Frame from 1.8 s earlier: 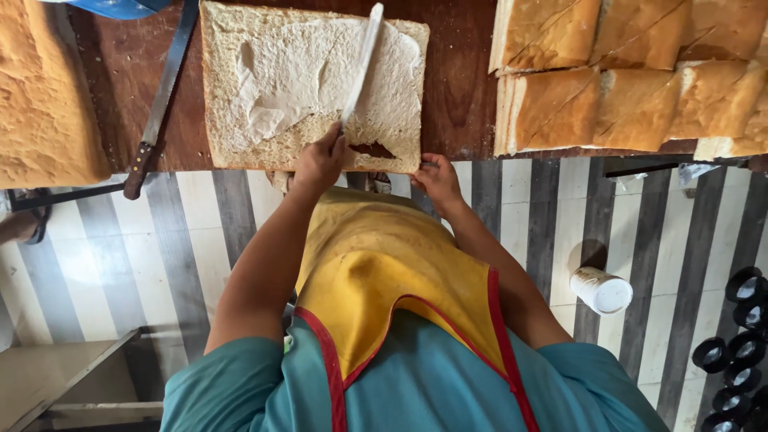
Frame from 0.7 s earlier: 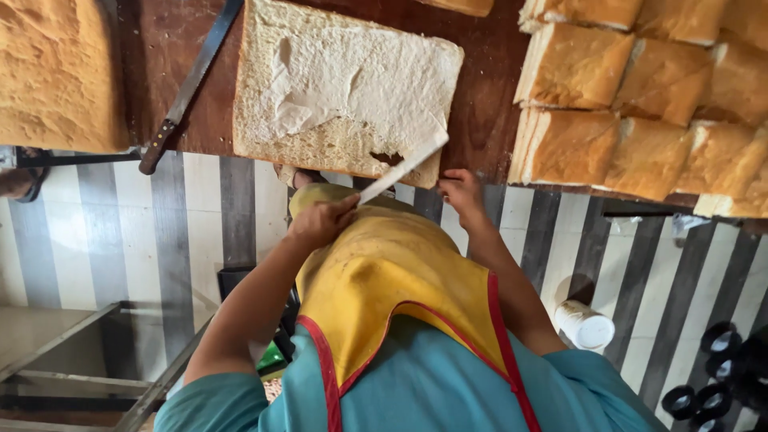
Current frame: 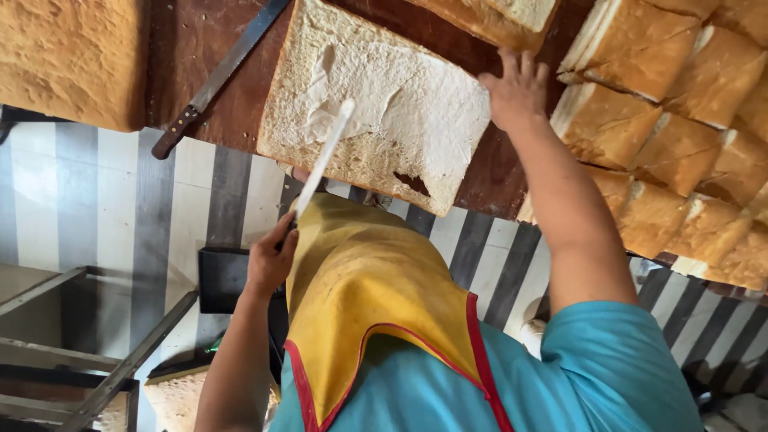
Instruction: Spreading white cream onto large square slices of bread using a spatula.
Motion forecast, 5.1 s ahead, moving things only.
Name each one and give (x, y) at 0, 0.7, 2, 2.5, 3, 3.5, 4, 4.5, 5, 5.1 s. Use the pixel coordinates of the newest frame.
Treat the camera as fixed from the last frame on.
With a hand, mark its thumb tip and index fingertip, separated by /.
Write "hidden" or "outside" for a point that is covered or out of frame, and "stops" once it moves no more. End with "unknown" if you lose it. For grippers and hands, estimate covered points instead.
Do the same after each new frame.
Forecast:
long metal spatula with black handle: (317, 172) (274, 142) (355, 141) (330, 185) (330, 220) (322, 191) (332, 206) (293, 180) (266, 180) (260, 141)
left hand: (296, 232)/(292, 213) (262, 210)/(256, 191) (309, 180)/(314, 160) (273, 218)/(282, 200) (275, 243)/(285, 228) (266, 225)/(274, 208) (272, 224)/(289, 206) (242, 224)/(250, 207) (235, 229)/(234, 210) (242, 201)/(238, 183)
right hand: (504, 94)/(480, 81) (368, 73)/(342, 51) (379, 212)/(380, 207) (392, 209)/(392, 205) (402, 207)/(383, 199) (396, 215)/(390, 196) (382, 217)/(389, 195) (392, 211)/(394, 193) (412, 200)/(410, 189) (412, 199)/(411, 188)

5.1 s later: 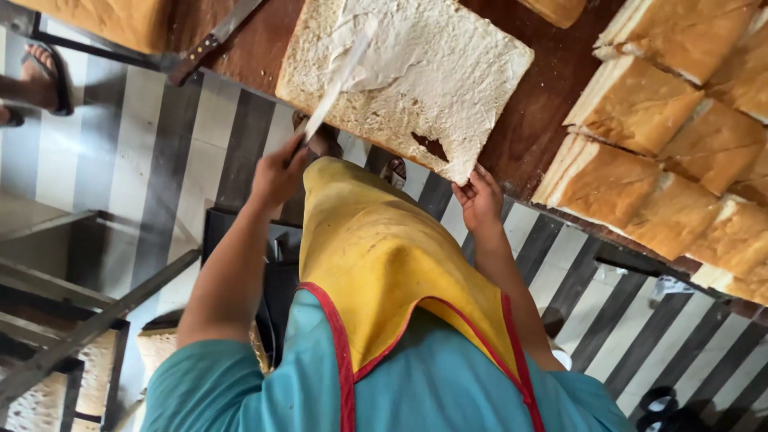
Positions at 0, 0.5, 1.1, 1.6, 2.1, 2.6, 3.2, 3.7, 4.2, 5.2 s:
long metal spatula with black handle: (332, 92) (379, 145) (356, 146) (308, 72) (279, 107) (319, 92) (318, 29) outside (376, 85) (343, 168)
left hand: (307, 155)/(302, 136) (335, 182)/(339, 167) (320, 187)/(324, 170) (286, 146)/(284, 119) (238, 162)/(244, 138) (256, 116)/(279, 95) (260, 66)/(273, 41) (253, 58)/(249, 32) (334, 136)/(337, 119) (300, 210)/(306, 191)
right hand: (475, 172)/(472, 161) (474, 168)/(473, 156) (479, 164)/(477, 154) (486, 156)/(482, 152) (485, 159)/(482, 156) (475, 160)/(472, 158) (472, 161)/(470, 160) (469, 163)/(467, 159) (462, 165)/(462, 159) (459, 158)/(454, 149)

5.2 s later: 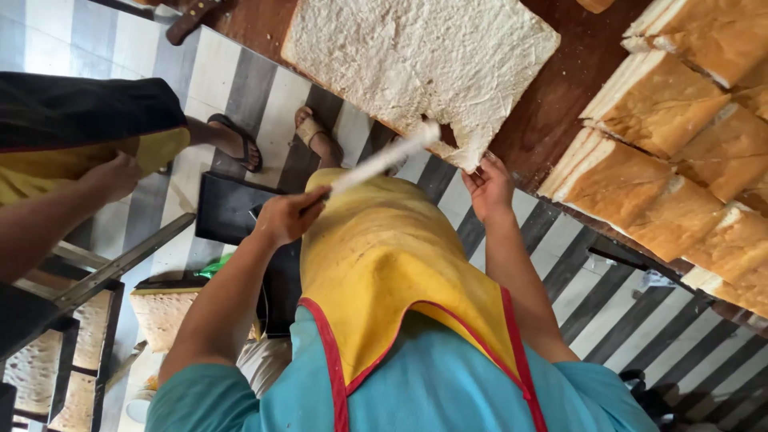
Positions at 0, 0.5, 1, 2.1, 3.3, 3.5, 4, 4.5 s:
long metal spatula with black handle: (370, 168) (419, 171) (405, 166) (328, 122) (431, 115) (406, 134) (387, 116) (367, 69)
left hand: (325, 209)/(331, 190) (365, 198)/(372, 178) (343, 181)/(354, 165) (270, 148)/(276, 128) (373, 131)/(381, 115) (346, 146)/(356, 130) (328, 124)/(347, 114) (299, 105)/(307, 85)
right hand: (487, 160)/(482, 150) (482, 163)/(482, 150) (482, 167)/(479, 155) (470, 164)/(478, 159) (465, 165)/(462, 162) (466, 163)/(464, 159) stops

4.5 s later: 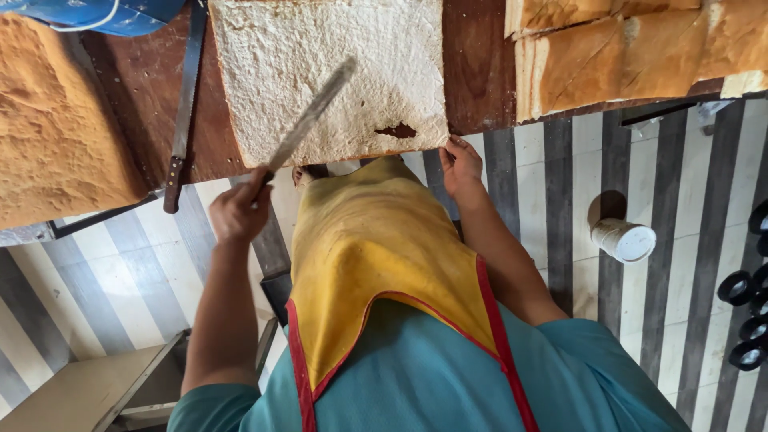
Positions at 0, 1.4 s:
long metal spatula with black handle: (302, 125) (78, 99)
left hand: (268, 183)/(264, 166) (103, 212)/(74, 187)

